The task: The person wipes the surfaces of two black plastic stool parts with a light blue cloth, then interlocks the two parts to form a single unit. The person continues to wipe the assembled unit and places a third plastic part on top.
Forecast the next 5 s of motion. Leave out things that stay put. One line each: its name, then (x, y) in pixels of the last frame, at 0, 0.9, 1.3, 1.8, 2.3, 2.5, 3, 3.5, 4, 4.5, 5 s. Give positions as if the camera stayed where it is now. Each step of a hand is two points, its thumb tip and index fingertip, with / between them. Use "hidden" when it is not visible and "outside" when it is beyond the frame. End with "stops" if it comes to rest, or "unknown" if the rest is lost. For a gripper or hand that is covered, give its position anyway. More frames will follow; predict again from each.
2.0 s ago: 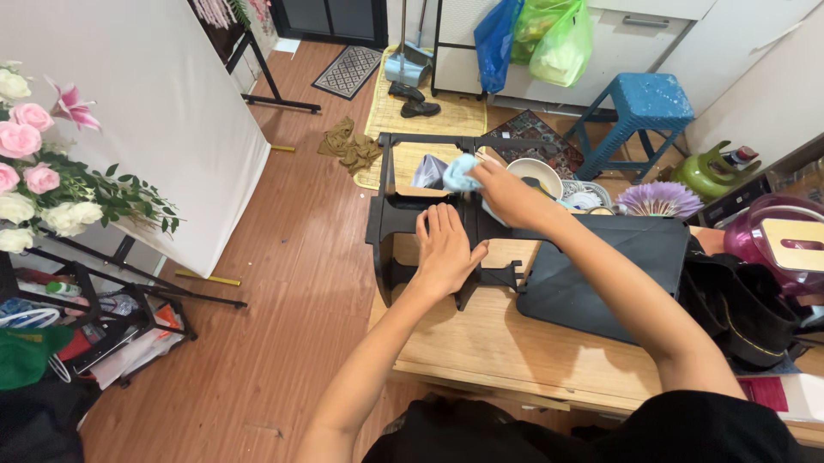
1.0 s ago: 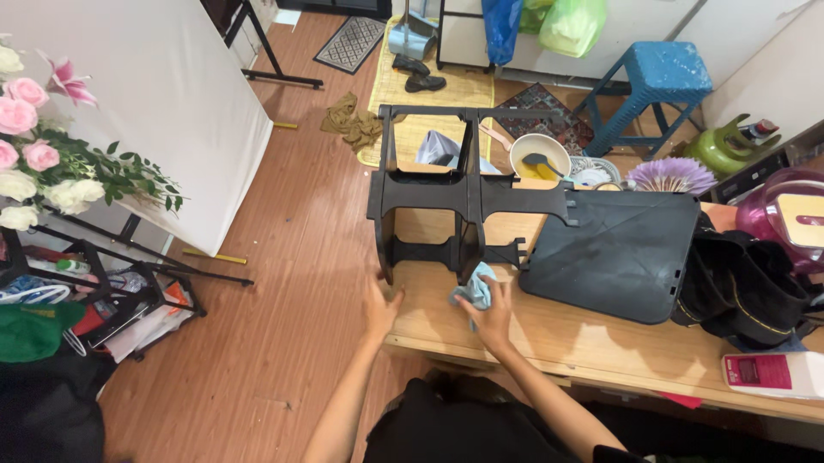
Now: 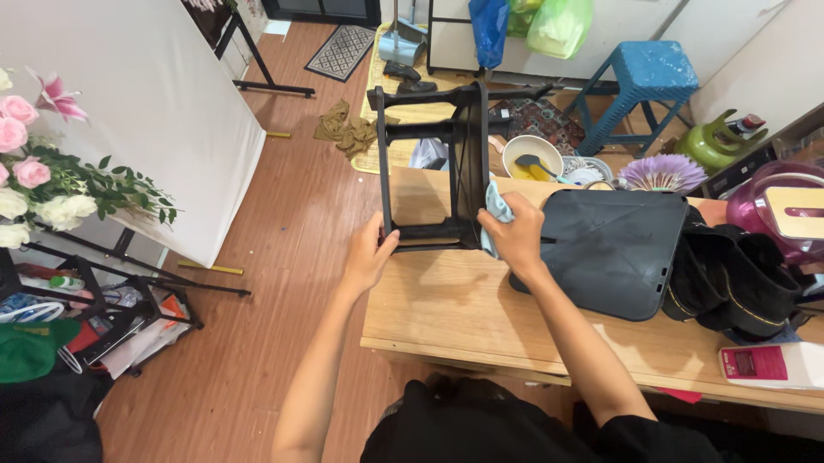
black plastic tiered stool frame: (444, 167) (434, 178) (438, 173) (437, 175) (435, 174) (431, 177) (429, 175) (439, 179) (436, 173) stops
light blue cloth: (494, 212) (510, 177) (469, 244) (496, 227) (472, 261) (468, 262) (470, 245) (497, 231) (512, 176) (426, 195) (451, 194)
left hand: (397, 232)/(385, 232) (400, 219)/(379, 216) (391, 224)/(382, 216) (395, 225)/(387, 218) (394, 221)/(381, 218) (401, 254)/(379, 234) (382, 216)/(370, 221) (392, 182)/(389, 183) (396, 198)/(384, 190) (390, 193)/(382, 194) (393, 191)/(384, 192)
right hand: (482, 211)/(497, 208) (506, 182)/(524, 171) (460, 262)/(454, 244) (474, 255)/(491, 231) (453, 273)/(473, 248) (453, 253)/(469, 242) (458, 230)/(472, 224) (477, 198)/(488, 195) (499, 174)/(514, 167) (431, 231)/(417, 204) (447, 232)/(436, 204)

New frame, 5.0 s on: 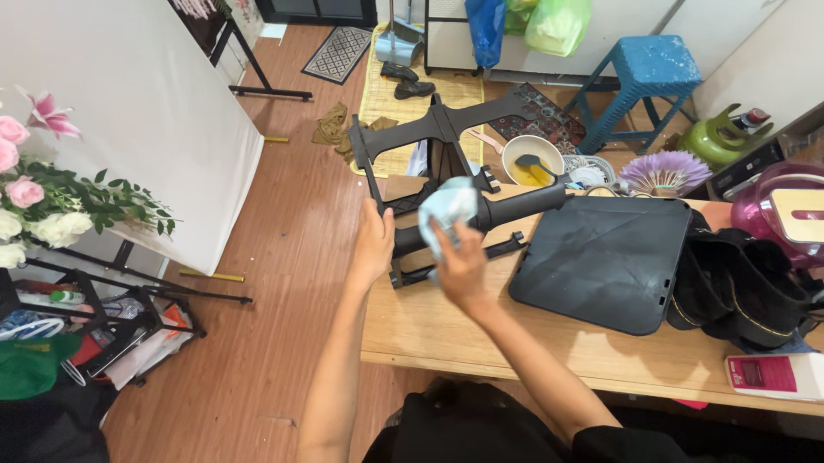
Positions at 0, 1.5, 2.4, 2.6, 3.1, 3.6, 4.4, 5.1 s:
black plastic tiered stool frame: (435, 184) (445, 191) (439, 189) (440, 191) (437, 194) (411, 185) (443, 203) (434, 213)
light blue cloth: (448, 212) (570, 219) (460, 260) (457, 267) (459, 281) (525, 251) (604, 194) (508, 270)
left hand: (389, 209)/(381, 210) (405, 203)/(380, 181) (490, 218)/(484, 198) (490, 219)/(484, 200) (487, 245)/(478, 203) (457, 212)/(437, 173) (444, 281)/(416, 262) (430, 293)/(407, 279)
right hand: (446, 250)/(433, 223) (596, 212)/(603, 202) (475, 246)/(484, 236) (466, 252)/(475, 245) (460, 273)/(473, 262) (538, 241)/(550, 236) (625, 188)/(635, 177) (507, 275)/(514, 259)

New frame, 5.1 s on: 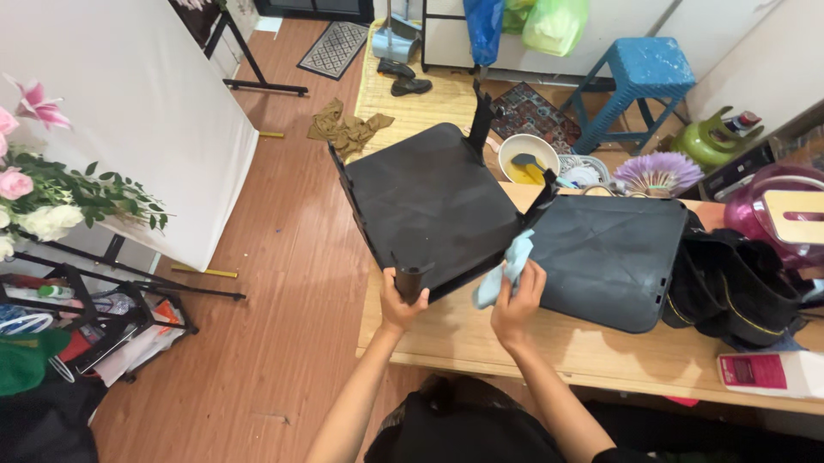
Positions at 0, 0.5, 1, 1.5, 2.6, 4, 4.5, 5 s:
black plastic tiered stool frame: (431, 210) (429, 203) (430, 201) (450, 201) (444, 187) (442, 165) (430, 210) (437, 212)
light blue cloth: (506, 268) (416, 227) (449, 272) (487, 296) (523, 259) (533, 205) (535, 190) (505, 320)
left hand: (427, 290)/(404, 275) (427, 291)/(405, 276) (429, 291)/(404, 271) (481, 289)/(458, 265) (414, 244)/(412, 231) (382, 184)/(379, 176) (429, 258)/(406, 247) (436, 264)/(407, 245)
right hand: (504, 272)/(512, 257) (417, 251)/(395, 228) (448, 285)/(434, 271) (466, 293)/(487, 281) (530, 223)/(543, 222) (535, 170)/(544, 161) (516, 162)/(532, 145) (499, 296)/(512, 265)

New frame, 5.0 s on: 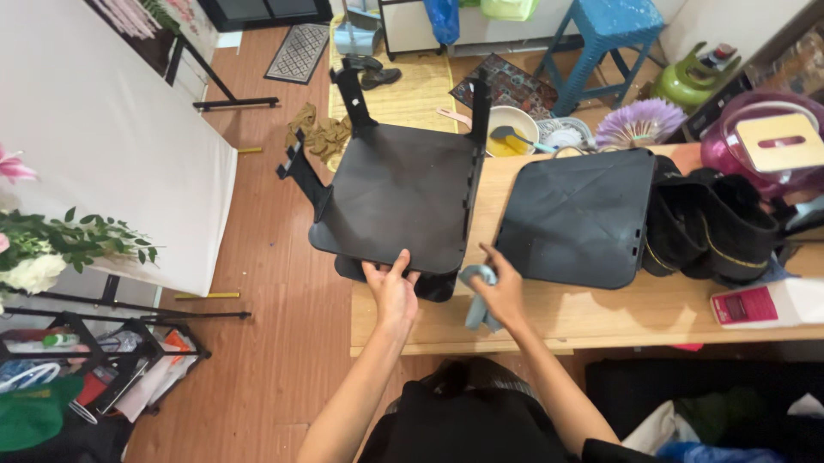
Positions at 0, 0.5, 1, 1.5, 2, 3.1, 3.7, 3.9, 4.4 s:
black plastic tiered stool frame: (399, 199) (395, 198) (396, 199) (398, 198) (398, 198) (398, 206) (403, 206) (418, 201) (416, 202)
light blue cloth: (480, 295) (468, 283) (472, 278) (475, 280) (476, 281) (473, 280) (507, 279) (500, 249) (453, 214)
left hand: (404, 251)/(374, 236) (402, 254)/(375, 241) (404, 258)/(373, 243) (404, 257)/(376, 242) (401, 257)/(374, 244) (396, 264)/(372, 250) (412, 263)/(380, 254) (447, 256)/(410, 248) (360, 255)/(334, 242)
right hand: (471, 272)/(480, 240) (457, 264)/(463, 234) (460, 260)/(465, 235) (461, 262)/(466, 239) (460, 266)/(464, 238) (459, 267)/(463, 241) (486, 252)/(493, 241) (496, 247)/(506, 234) (426, 233)/(445, 196)

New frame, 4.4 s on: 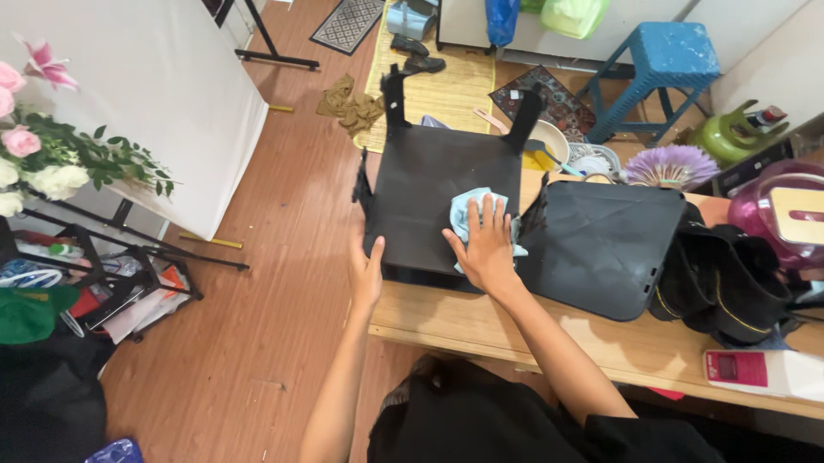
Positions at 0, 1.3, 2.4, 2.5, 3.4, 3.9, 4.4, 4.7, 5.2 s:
black plastic tiered stool frame: (444, 202) (437, 203) (438, 202) (437, 201) (437, 201) (440, 201) (445, 200) (440, 200) (447, 184)
light blue cloth: (479, 221) (409, 165) (400, 260) (432, 271) (454, 231) (408, 269) (518, 301) (500, 290) (499, 271)
left hand: (378, 242)/(355, 224) (366, 234)/(357, 209) (365, 220)/(365, 191) (363, 219)/(364, 191) (365, 220)/(356, 201) (368, 220)/(359, 197) (370, 220)/(358, 199) (366, 218)/(360, 205) (370, 198)/(364, 182)
right hand: (448, 235)/(475, 202) (392, 172)/(383, 145) (388, 282)/(368, 267) (419, 287)/(401, 272) (426, 211)/(438, 182) (393, 268)/(372, 246) (521, 294)/(501, 269) (508, 255)/(530, 242) (508, 230)/(525, 220)

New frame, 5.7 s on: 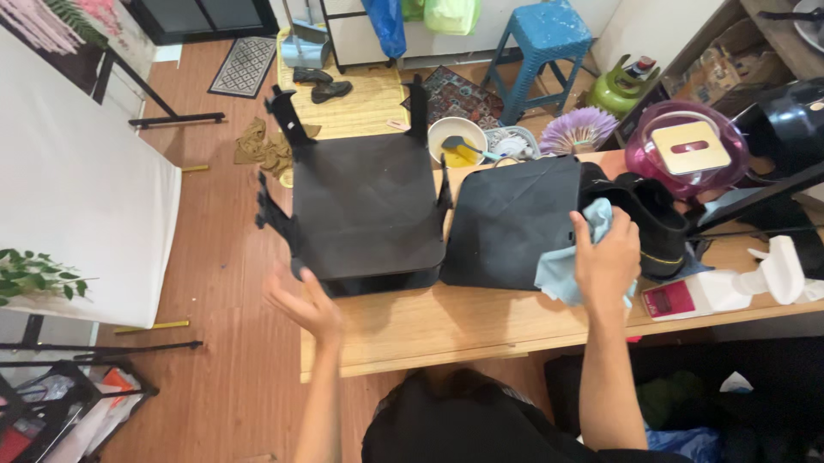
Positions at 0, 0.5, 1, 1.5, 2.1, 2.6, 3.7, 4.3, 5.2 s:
light blue cloth: (577, 257) (582, 269) (608, 264) (702, 265) (561, 243) (626, 172) (589, 203) (624, 196) (614, 235)
flat black plastic square panel: (512, 224) (522, 223) (542, 233) (584, 216) (576, 218) (578, 224) (616, 199) (572, 183) (571, 158)
left hand: (309, 273)/(284, 267) (472, 255)/(453, 241) (490, 237)/(468, 245) (491, 235)/(508, 230) (493, 231)/(503, 232) (513, 241)/(520, 245) (542, 235)/(540, 233) (523, 231)/(520, 212) (535, 230)/(532, 223)
right hand: (571, 219)/(603, 214) (572, 243)/(583, 234) (596, 239)/(605, 231) (685, 241)/(690, 215) (552, 259)/(559, 225) (624, 163)/(628, 119) (573, 211)/(558, 176) (618, 192)/(625, 146) (614, 245)/(618, 194)

